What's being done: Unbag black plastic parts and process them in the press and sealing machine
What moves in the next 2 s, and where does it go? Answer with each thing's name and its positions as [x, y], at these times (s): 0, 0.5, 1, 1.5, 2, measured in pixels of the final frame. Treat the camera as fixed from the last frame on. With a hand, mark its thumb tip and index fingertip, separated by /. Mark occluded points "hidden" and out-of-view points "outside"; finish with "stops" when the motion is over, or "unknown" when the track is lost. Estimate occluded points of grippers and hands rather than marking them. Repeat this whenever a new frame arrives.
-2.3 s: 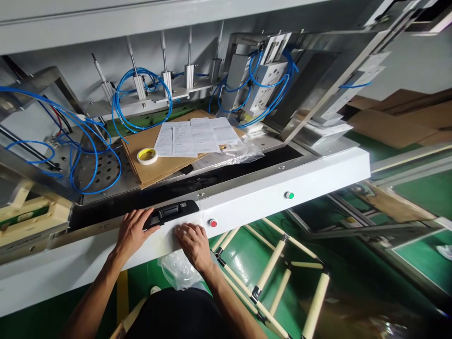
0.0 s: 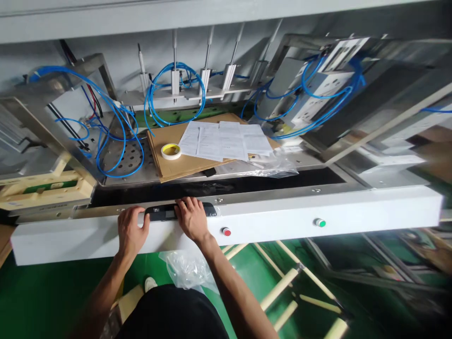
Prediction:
black plastic part: [180, 211] [185, 219] [181, 215] [184, 212] [182, 216]
clear plastic film: hidden hidden [207, 216] [202, 191] [201, 194]
left hand: [147, 215]/[147, 211] [168, 226]/[173, 213] [168, 222]/[174, 211] [166, 207]/[169, 210] [167, 225]/[173, 211]
right hand: [176, 205]/[175, 201] [175, 216]/[175, 207] [179, 221]/[171, 212] [173, 209]/[175, 206] [176, 211]/[177, 206]

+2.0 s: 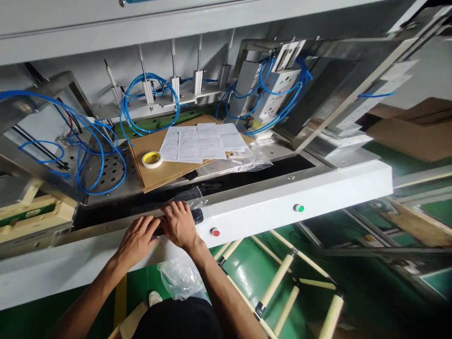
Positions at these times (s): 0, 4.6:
left hand: [155, 235]/[160, 219] outside

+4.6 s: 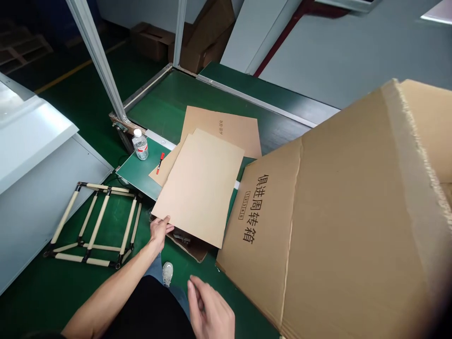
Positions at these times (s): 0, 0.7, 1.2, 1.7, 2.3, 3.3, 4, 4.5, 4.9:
plain cardboard sheet: [200, 186] [209, 145] [352, 100] hidden outside outside outside hidden hidden
red and black marker: [160, 163] [160, 163] [160, 163] [160, 163] [160, 163] [160, 163] [160, 163] [161, 164] [174, 178]
left hand: [172, 209]/[167, 218] [173, 218]/[177, 220] [204, 308]/[200, 287] outside outside/[218, 315] [208, 307]/[199, 293] [195, 246]/[188, 246] [164, 172]/[160, 172] [161, 179]/[161, 182]
right hand: [186, 283]/[183, 277] [207, 216]/[204, 208] unknown

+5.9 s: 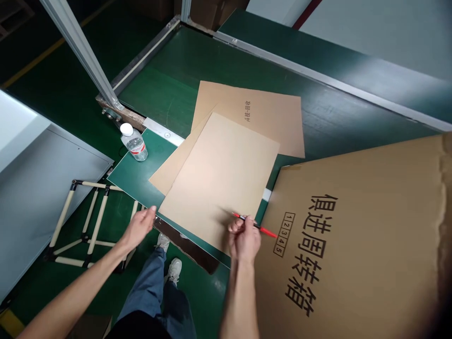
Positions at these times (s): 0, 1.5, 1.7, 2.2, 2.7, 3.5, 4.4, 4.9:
red and black marker: [255, 226] [180, 224] [180, 222] [192, 229] [203, 232] [168, 193] stops
small red marker cap: hidden [177, 189] [177, 188] [177, 189] [163, 172] hidden hidden hidden
left hand: [156, 206]/[155, 224] [180, 189]/[179, 190] [180, 189]/[179, 190] [180, 189]/[179, 190] [166, 169]/[167, 170] [153, 170]/[154, 173] stops
right hand: [240, 209]/[229, 219] [170, 204]/[172, 213] [171, 204]/[173, 212] [183, 207]/[185, 216] [198, 209]/[199, 218] [156, 179]/[160, 187] stops

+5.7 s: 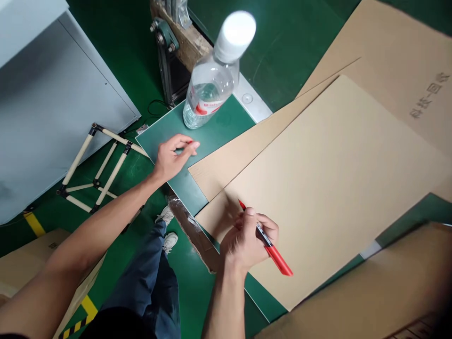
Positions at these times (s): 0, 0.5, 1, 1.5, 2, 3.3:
red and black marker: [267, 241] [229, 203] [221, 197] [245, 236] [274, 329] [201, 141]
small red marker cap: hidden [196, 158] [196, 160] [180, 210] [192, 273] [184, 152]
left hand: [198, 140]/[193, 144] [204, 159]/[197, 162] [206, 160]/[199, 162] [192, 214]/[192, 209] [202, 285]/[204, 271] [192, 149]/[190, 150]
right hand: [251, 205]/[252, 219] [212, 177]/[215, 185] [208, 172]/[209, 180] [221, 216]/[219, 222] [250, 308]/[230, 281] [217, 244]/[235, 229]

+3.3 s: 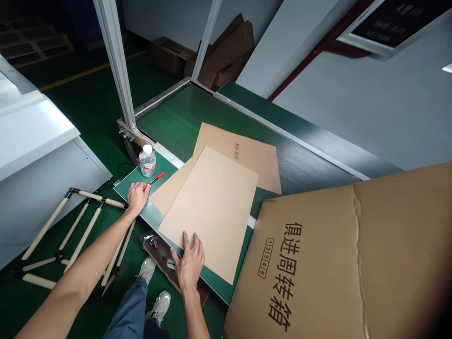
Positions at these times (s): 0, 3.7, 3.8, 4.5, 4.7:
left hand: [149, 185]/[148, 187] outside outside unknown

